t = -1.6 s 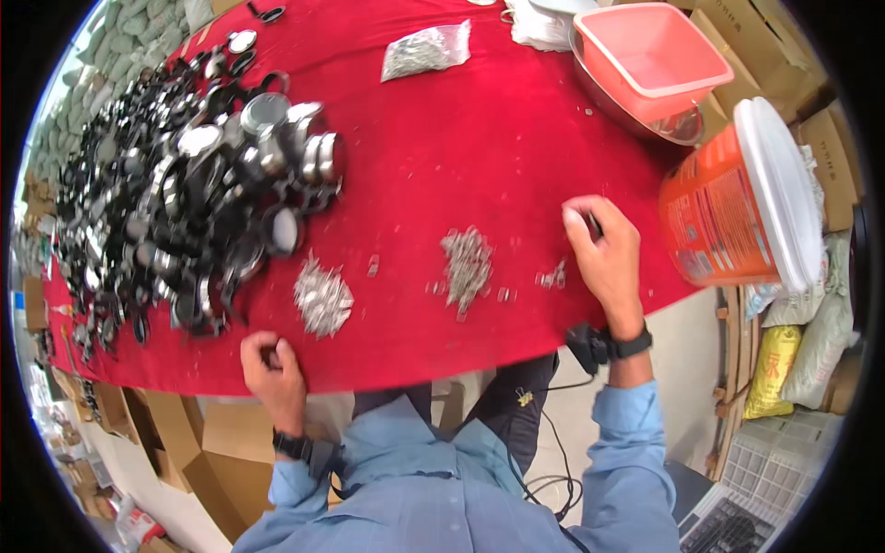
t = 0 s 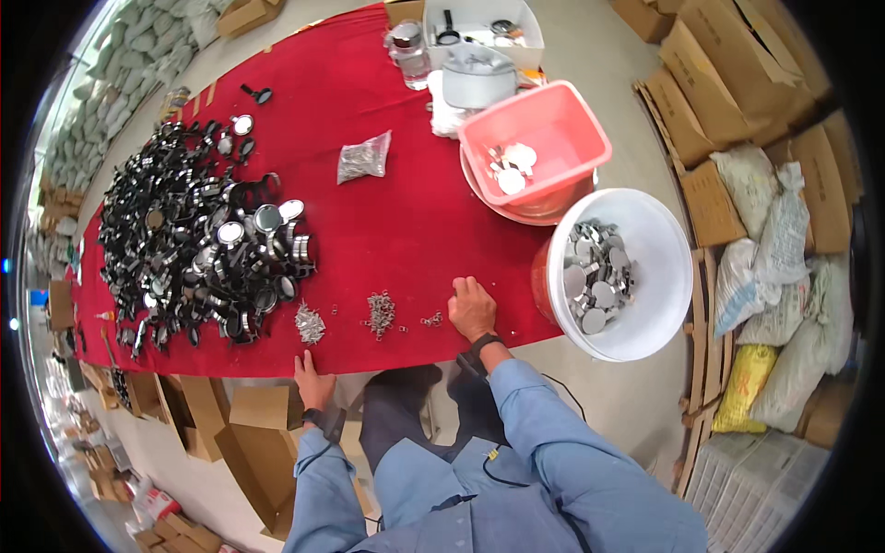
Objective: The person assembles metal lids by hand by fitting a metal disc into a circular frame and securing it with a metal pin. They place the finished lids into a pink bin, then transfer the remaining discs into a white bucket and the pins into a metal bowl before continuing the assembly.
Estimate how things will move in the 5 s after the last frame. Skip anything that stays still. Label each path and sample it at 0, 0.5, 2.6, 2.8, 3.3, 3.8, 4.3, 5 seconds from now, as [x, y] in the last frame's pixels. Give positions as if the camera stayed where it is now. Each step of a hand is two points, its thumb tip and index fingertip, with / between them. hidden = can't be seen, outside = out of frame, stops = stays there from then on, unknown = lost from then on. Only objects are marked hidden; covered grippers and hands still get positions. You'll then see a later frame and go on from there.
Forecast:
small black plastic piece: hidden hidden hidden [490, 380] [489, 353] [490, 335] [504, 324] [500, 320]
left hand: [330, 376]/[303, 350] [387, 479]/[381, 464] [481, 532]/[475, 520] [488, 523]/[482, 510] [441, 487]/[429, 481] [343, 317]/[324, 307] [391, 308]/[382, 296] [312, 303]/[302, 303]
right hand: [454, 296]/[458, 285] [463, 290]/[465, 283] [500, 380]/[489, 381] [501, 385]/[489, 386] [491, 364]/[484, 358] [485, 343]/[482, 343] [499, 332]/[494, 331] [495, 328]/[492, 329]

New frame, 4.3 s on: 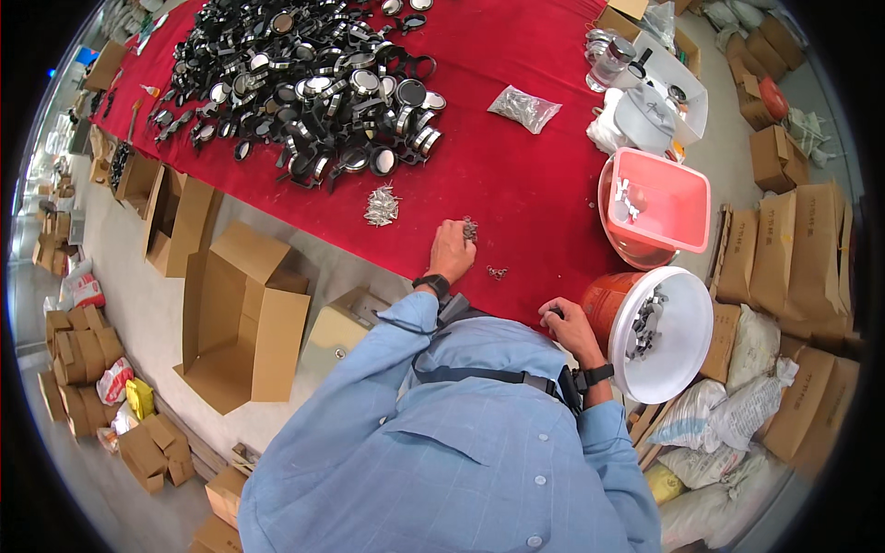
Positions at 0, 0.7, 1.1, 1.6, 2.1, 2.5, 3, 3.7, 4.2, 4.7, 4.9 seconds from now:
pile of silver metal pins: [382, 206] [377, 211] [375, 214] [406, 219] [372, 217] [381, 215] [406, 216] [398, 217] stops
small black plastic piece: [556, 312] [553, 308] [551, 300] [545, 298] [545, 300] [549, 302] [545, 300] [711, 317] hidden hidden hidden
left hand: [466, 240]/[464, 225] [391, 190]/[381, 184] [413, 209]/[410, 206] [400, 201]/[389, 185] [407, 204]/[397, 184] [428, 226]/[417, 203] [402, 212]/[389, 196] [494, 235]/[492, 229] [588, 248]/[585, 252] [593, 278]/[589, 285] [585, 280]/[582, 286]
right hand: [549, 316]/[544, 313] [547, 312]/[541, 310] [543, 305]/[537, 304] [539, 301]/[534, 300] [538, 304]/[533, 303] [543, 305]/[537, 304] [536, 304]/[531, 303] [703, 324]/[696, 310] [715, 258]/[712, 262] [679, 225]/[680, 226] [677, 231]/[680, 228]

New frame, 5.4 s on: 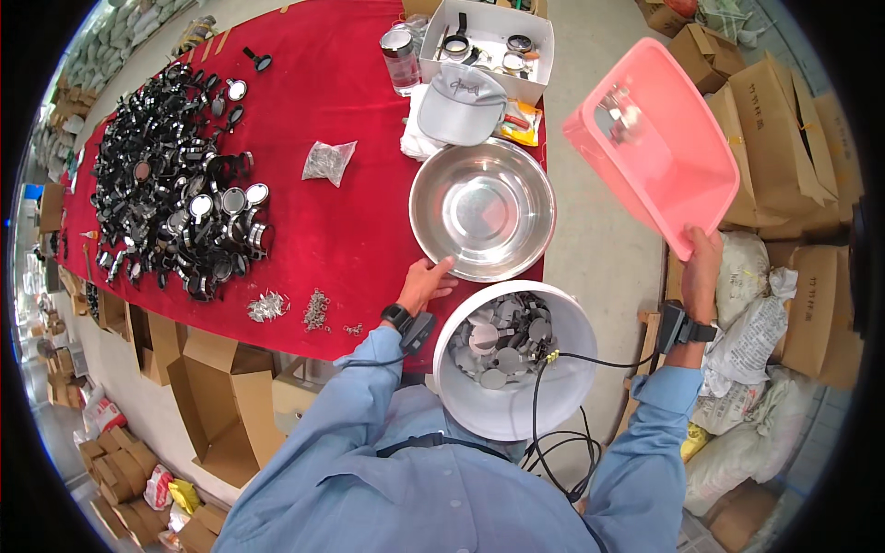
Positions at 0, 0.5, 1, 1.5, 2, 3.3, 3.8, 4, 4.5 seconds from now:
pink plastic bin: [653, 144] [617, 176] [533, 193] [489, 212] stops
steel bowl: [483, 209] [451, 209] [340, 299] [292, 414] [316, 395] [345, 373] [339, 373] [336, 374] [333, 378]
left hand: [450, 259]/[448, 264] [414, 260]/[421, 260] [314, 369]/[323, 362] [307, 466]/[311, 455] [315, 434]/[319, 430] [335, 399]/[337, 400] [323, 396]/[329, 394] [319, 398]/[325, 397] [322, 403]/[328, 404]
right hand: [691, 225]/[686, 216] [657, 238]/[654, 235] [594, 229]/[587, 224] [552, 228]/[554, 237] [484, 299]/[473, 273] [639, 470]/[643, 463] [527, 463]/[540, 448] [557, 481]/[562, 471] [455, 426]/[455, 422]

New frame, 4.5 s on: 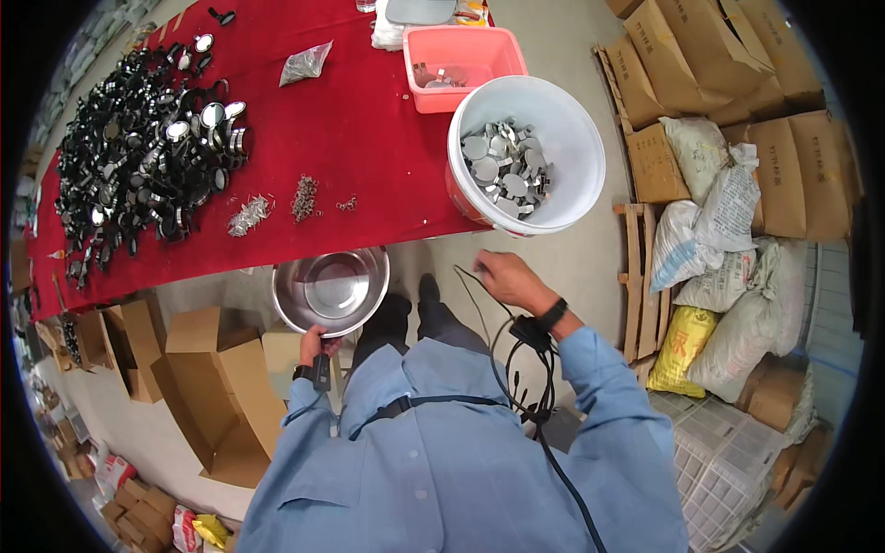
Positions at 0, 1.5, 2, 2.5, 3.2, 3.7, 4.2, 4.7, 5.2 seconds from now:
steel bowl: [330, 286] [342, 278] [334, 283] [336, 279] [337, 281] [327, 289] [287, 283] stops
pile of silver metal pins: [250, 214] [250, 214] [250, 214] [250, 214] [250, 214] [250, 214] [250, 214] [250, 225] [248, 241]
pile of small wire springs: [304, 196] [304, 196] [312, 250] hidden hidden [333, 286] hidden hidden hidden
small black plastic piece: hidden hidden [316, 251] [294, 199] [335, 222] [301, 207] [285, 181] [249, 197] [252, 236]
left hand: [323, 327]/[328, 327] [328, 307]/[333, 305] [327, 307]/[331, 301] [327, 311]/[332, 305] [331, 317]/[331, 309] [323, 335]/[324, 325] [288, 318]/[290, 310] stops
right hand: [483, 269]/[481, 268] [318, 218]/[322, 197] [311, 257]/[312, 244] [286, 206]/[291, 189] [331, 222]/[333, 216] [297, 210]/[295, 204] [284, 185]/[283, 177] [251, 198]/[245, 193] [254, 234]/[248, 232]

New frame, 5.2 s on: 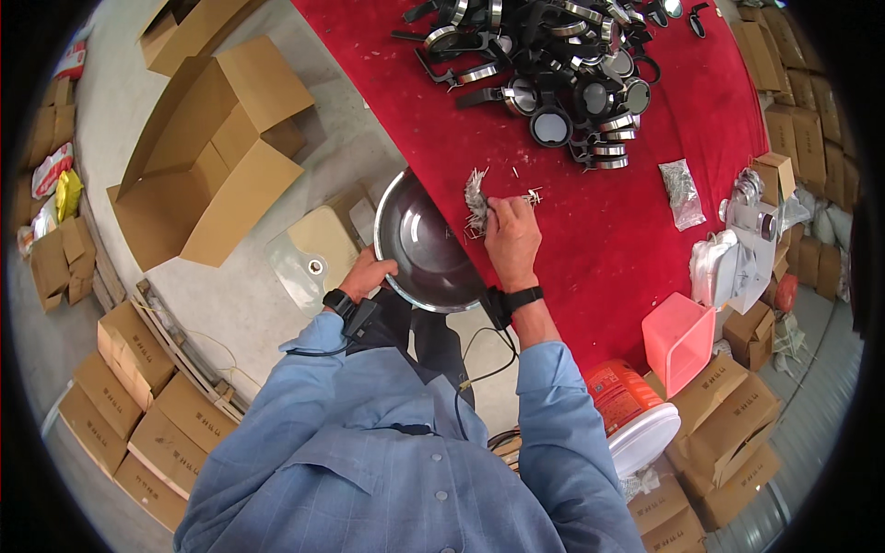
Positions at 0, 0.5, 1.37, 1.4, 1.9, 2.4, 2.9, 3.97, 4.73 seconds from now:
steel bowl: [427, 245] [428, 245] [425, 245] [424, 246] [423, 245] [425, 248] [432, 255] [432, 261] [419, 276]
pile of silver metal pins: [480, 203] [482, 212] [445, 225] [455, 223] [459, 222] [463, 225] [475, 229] [454, 251] [435, 248]
small black plastic piece: [491, 210] [528, 212] hidden hidden hidden [467, 228] [496, 239] [511, 241] hidden
left hand: [394, 267]/[398, 252] [392, 267]/[398, 252] [393, 269]/[397, 250] [392, 269]/[396, 250] [394, 270]/[398, 251] [395, 275]/[402, 254] [399, 279]/[405, 261] [396, 285]/[402, 264] [377, 313]/[381, 297]
right hand: [494, 213]/[495, 204] [531, 211]/[533, 206] [472, 209]/[471, 200] [480, 201]/[479, 192] [469, 217]/[468, 209] [474, 229]/[474, 226] [499, 242]/[503, 233] [510, 247]/[513, 238] [452, 302]/[452, 293]

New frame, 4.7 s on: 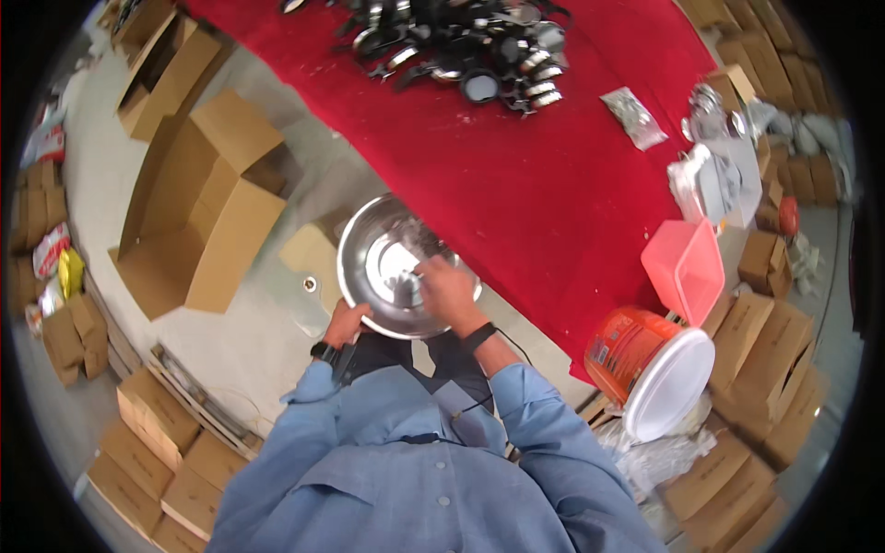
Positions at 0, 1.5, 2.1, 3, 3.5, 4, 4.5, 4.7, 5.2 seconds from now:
steel bowl: [404, 265] [547, 217] [546, 229] [593, 201] [625, 191] [619, 190] [640, 199] stops
clear plastic bag of pins: [633, 118] [627, 123] [677, 122] [689, 162] stops
pile of silver metal pins: [413, 236] [575, 203] [575, 214] [616, 188] [641, 182] [636, 182] [647, 192] stops
pile of small wire springs: [423, 246] [584, 216] [585, 224] [625, 201] [650, 196] [643, 194] [651, 206] stops
small black plastic piece: hidden hidden hidden hidden [635, 219] [609, 224] [616, 231] stops
bunch of black and silver lids: [470, 48] [470, 48] [470, 48] [470, 48] [470, 48] [470, 48] [470, 48] [470, 48] [460, 17]
left hand: [369, 308]/[373, 294] [496, 234]/[494, 226] [498, 231]/[494, 225] [548, 215]/[544, 207] [541, 233]/[539, 233] [485, 203]/[483, 203] [331, 76]/[331, 87] [345, 35]/[343, 54] [394, 9]/[392, 25]
right hand: [434, 273]/[432, 264] [634, 150]/[631, 165] [684, 128]/[682, 131] [708, 181]/[704, 177] [633, 221]/[631, 215] [615, 226]/[614, 225] [615, 155]/[613, 154] [570, 110]/[576, 128] [535, 60]/[534, 72]

